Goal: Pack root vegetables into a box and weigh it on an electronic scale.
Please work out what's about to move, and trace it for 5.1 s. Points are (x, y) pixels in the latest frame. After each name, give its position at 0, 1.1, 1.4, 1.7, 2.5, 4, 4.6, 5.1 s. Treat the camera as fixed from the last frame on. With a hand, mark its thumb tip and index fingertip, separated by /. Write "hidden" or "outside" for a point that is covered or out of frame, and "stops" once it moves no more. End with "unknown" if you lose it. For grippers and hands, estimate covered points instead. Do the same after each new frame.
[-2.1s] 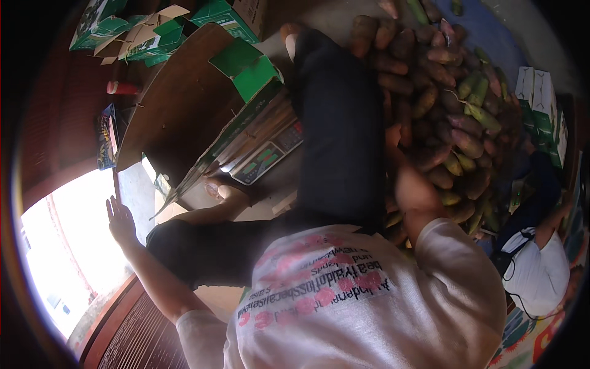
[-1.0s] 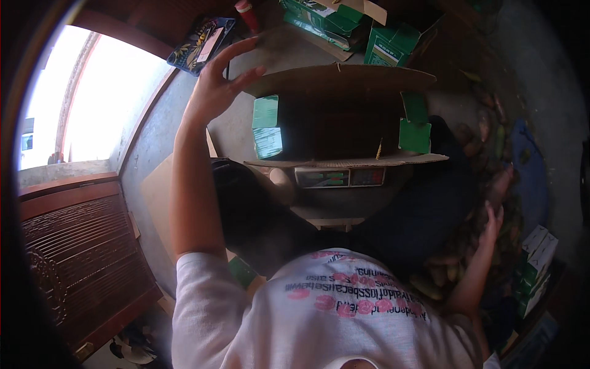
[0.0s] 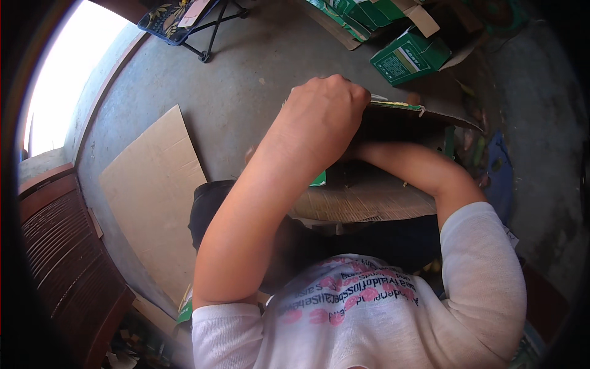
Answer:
green root vegetable: (408, 277) (408, 277) (408, 277) (408, 277) (411, 281) (448, 166) hidden hidden
left hand: (338, 108)/(355, 102) (359, 103)/(354, 88) (311, 53)/(306, 40) (249, 40)/(250, 34) (202, 103)/(202, 85) (353, 97)/(358, 85) (349, 99)/(353, 98) (358, 98)/(366, 71)
right hand: (329, 169)/(315, 145) (538, 207)/(544, 196) (408, 246)/(412, 240) (371, 268)/(375, 261) (398, 277)/(403, 268) (443, 197)/(454, 138) (328, 131)/(316, 113) (534, 197)/(543, 182)

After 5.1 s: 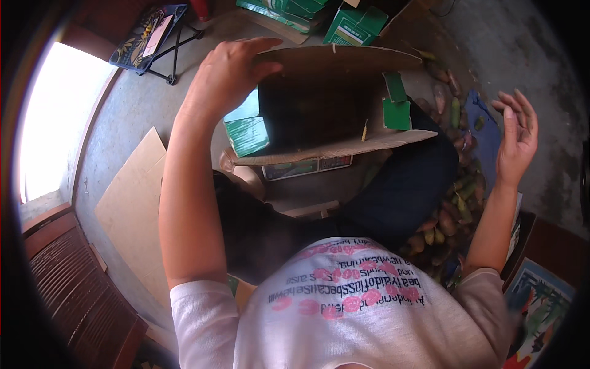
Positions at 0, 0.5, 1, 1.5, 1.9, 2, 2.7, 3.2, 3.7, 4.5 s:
brown sweet potato: hidden hidden hidden hidden hidden hidden hidden hidden (479, 196) (318, 115)
left hand: (271, 64)/(274, 41) (179, 59)/(183, 49) (166, 152)/(171, 141) (165, 152)/(168, 141) (173, 149)/(172, 137) (171, 149)/(167, 141) (164, 145)/(163, 140) (169, 143)/(169, 137) (235, 63)/(231, 36) (275, 60)/(278, 51)
right hand: (503, 109)/(507, 90) (386, 232)/(386, 225) (364, 248)/(366, 239) (399, 252)/(399, 250) (387, 254)/(388, 249) (380, 254)/(382, 245) (372, 254)/(376, 241) (380, 256)/(386, 243) (469, 203)/(486, 194) (336, 124)/(333, 108)

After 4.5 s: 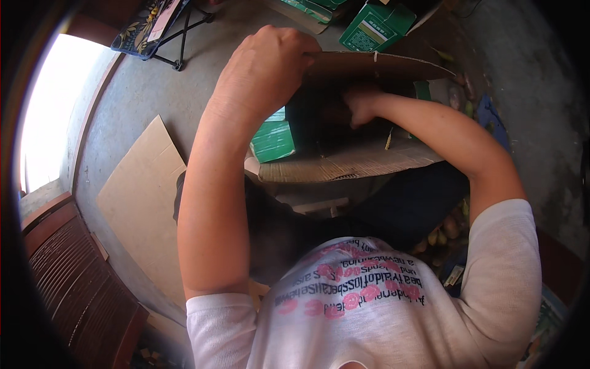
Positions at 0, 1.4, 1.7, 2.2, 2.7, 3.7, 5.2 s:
left hand: (304, 59)/(308, 49) (259, 33)/(267, 12) (154, 69)/(160, 51) (195, 170)/(195, 169) (172, 157)/(168, 161) (184, 161)/(183, 176) (314, 62)/(308, 57)
right hand: (355, 124)/(352, 106) (490, 183)/(495, 173) (381, 242)/(383, 235) (361, 252)/(362, 246) (388, 267)/(390, 256) (385, 269)/(391, 252) (361, 116)/(349, 95)

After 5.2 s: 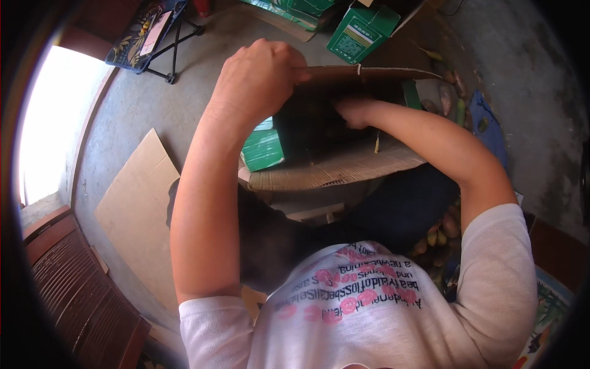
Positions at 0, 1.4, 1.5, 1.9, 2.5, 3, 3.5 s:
left hand: (299, 69)/(293, 65) (156, 131)/(159, 112) (163, 138)/(165, 120) (167, 154)/(168, 140) (184, 160)/(179, 145) (162, 157)/(160, 145) (182, 133)/(180, 114)
right hand: (352, 121)/(340, 101) (381, 247)/(382, 243) (385, 247)/(386, 243) (406, 253)/(409, 249) (376, 251)/(388, 246) (365, 249)/(370, 240) (369, 240)/(378, 231)

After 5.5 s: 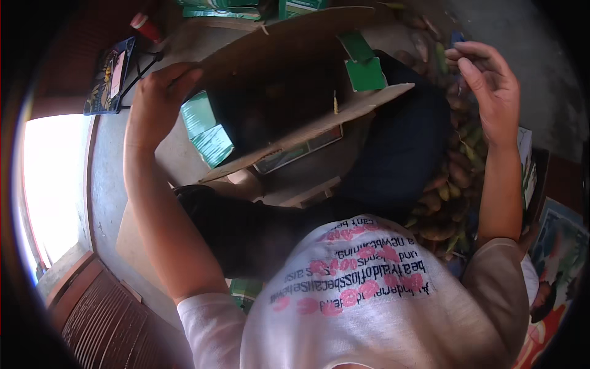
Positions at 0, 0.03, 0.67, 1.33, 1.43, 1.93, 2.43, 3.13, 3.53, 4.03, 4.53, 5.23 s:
plump dark brown root vegetable: (470, 212) (470, 212) (470, 212) (470, 212) (470, 212) (470, 212) (482, 187) (509, 85) (274, 96) (286, 112) hidden hidden
left hand: (198, 74)/(197, 68) (196, 72)/(195, 66) (113, 109)/(118, 90) (136, 173)/(140, 162) (142, 172)/(144, 161) (145, 173)/(145, 165) (149, 160)/(146, 148) (213, 64)/(208, 54) (212, 66)/(210, 64) (212, 66)/(209, 63) (212, 68)/(207, 65) (112, 70)/(134, 60)
right hand: (452, 57)/(446, 47) (467, 76)/(463, 69) (390, 219)/(389, 212) (426, 204)/(437, 193) (427, 206)/(438, 192) (427, 199)/(434, 187) (426, 197)/(443, 198) (510, 106)/(524, 71) (291, 110)/(277, 74) (307, 120)/(295, 101) (330, 44)/(316, 19) (405, 203)/(406, 196)

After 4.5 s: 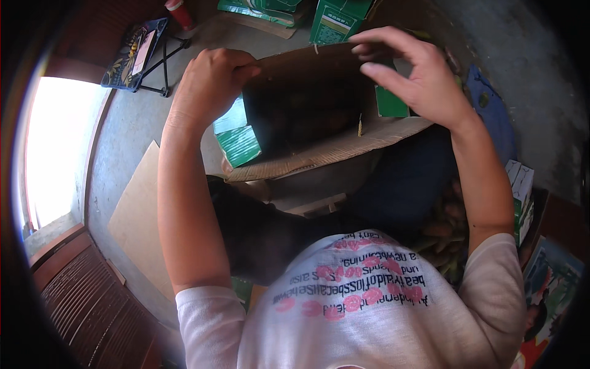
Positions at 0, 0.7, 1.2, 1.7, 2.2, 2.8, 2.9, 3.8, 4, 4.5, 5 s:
oval tan sweet potato: (439, 225) (439, 225) (432, 216) (433, 216) (486, 174) (303, 100) (299, 97) hidden hidden hidden hidden
left hand: (255, 67)/(249, 63) (152, 44)/(173, 40) (141, 142)/(144, 133) (160, 145)/(159, 136) (199, 57)/(198, 37) (267, 59)/(257, 53) (269, 58)/(258, 56) (184, 33)/(177, 13) (152, 50)/(148, 37) (149, 148)/(153, 141) (159, 161)/(164, 152)
right hand: (375, 71)/(366, 44) (404, 227)/(406, 221) (422, 213)/(435, 221) (417, 213)/(431, 221) (471, 170)/(488, 174) (338, 112)/(319, 79) (324, 110)/(308, 84) (457, 166)/(461, 159) (411, 203)/(412, 197) (387, 201)/(386, 196) (381, 218)/(380, 213)

